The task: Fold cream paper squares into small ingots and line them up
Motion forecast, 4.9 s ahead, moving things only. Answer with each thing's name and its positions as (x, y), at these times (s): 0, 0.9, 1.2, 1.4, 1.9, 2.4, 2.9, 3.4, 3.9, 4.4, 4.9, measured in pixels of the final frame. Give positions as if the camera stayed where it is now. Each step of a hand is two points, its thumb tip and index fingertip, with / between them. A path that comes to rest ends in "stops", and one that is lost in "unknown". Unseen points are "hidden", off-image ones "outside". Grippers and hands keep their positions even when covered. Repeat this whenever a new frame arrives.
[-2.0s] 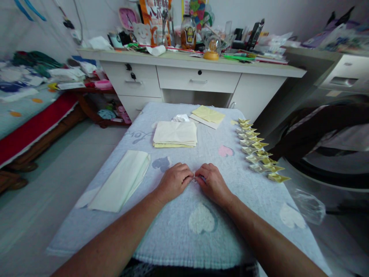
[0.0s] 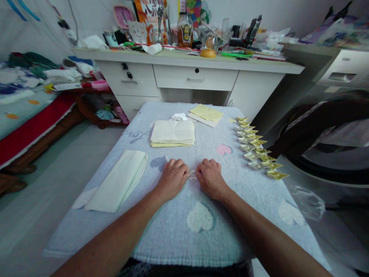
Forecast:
left hand: (190, 174)/(188, 176) (191, 174)/(187, 174) (191, 174)/(188, 173) (191, 175)/(189, 171) (192, 177)/(195, 169) (192, 173)/(192, 172) (195, 174)/(192, 174) (192, 174)/(194, 175) (196, 180)/(197, 182) (192, 171)/(191, 172) (193, 172)/(191, 174)

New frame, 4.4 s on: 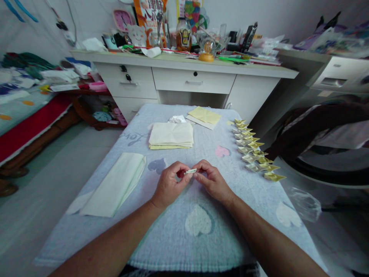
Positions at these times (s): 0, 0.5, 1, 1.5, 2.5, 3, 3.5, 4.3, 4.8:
small folded cream paper: (191, 172) (192, 173) (191, 174) (190, 174) (191, 175) (191, 176) (191, 177) stops
right hand: (194, 174)/(192, 174) (194, 173)/(193, 177) (194, 173)/(195, 178) (197, 174)/(195, 176) (194, 176)/(192, 177) (193, 177)/(193, 179) (193, 177)/(195, 181) stops

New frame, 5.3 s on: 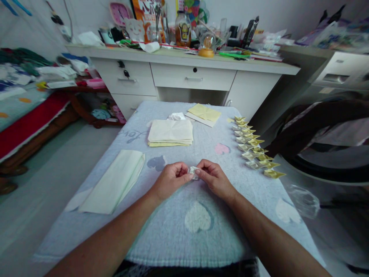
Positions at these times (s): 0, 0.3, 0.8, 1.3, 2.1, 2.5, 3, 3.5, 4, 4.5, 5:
small folded cream paper: (193, 172) (193, 173) (194, 172) (194, 171) (193, 170) (193, 171) (191, 174) (192, 173) (195, 169) (192, 176) (192, 181)
left hand: (194, 175)/(189, 176) (192, 175)/(184, 181) (194, 179)/(185, 180) (193, 175)/(190, 174) (189, 171)/(187, 174) (192, 172)/(191, 165) (192, 173)/(192, 169) (191, 169)/(187, 169) (191, 170)/(190, 170) (189, 176)/(190, 180) (190, 182)/(190, 183)
right hand: (196, 170)/(198, 175) (191, 175)/(195, 177) (195, 171)/(197, 176) (194, 171)/(195, 176) (193, 171)/(194, 177) (194, 170)/(195, 177) (192, 172)/(192, 180) (189, 178)/(193, 176) (191, 172)/(195, 172) (197, 177)/(191, 177) (198, 180)/(193, 181)

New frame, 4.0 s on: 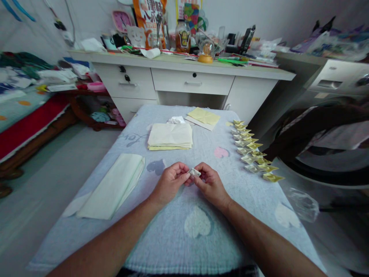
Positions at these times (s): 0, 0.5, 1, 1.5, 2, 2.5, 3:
small folded cream paper: (194, 173) (191, 180) (191, 185) (191, 183) stops
left hand: (191, 174)/(189, 174) (188, 180)/(190, 183) (189, 186)/(189, 187) (189, 185)/(188, 189) (186, 184)/(185, 187) (186, 182)/(185, 187) (188, 180)/(186, 184)
right hand: (191, 176)/(194, 176) (197, 181)/(191, 180) (198, 184)/(193, 184) (195, 184)/(192, 188) (192, 183)/(189, 185) (192, 181)/(192, 184) (192, 179)/(195, 181)

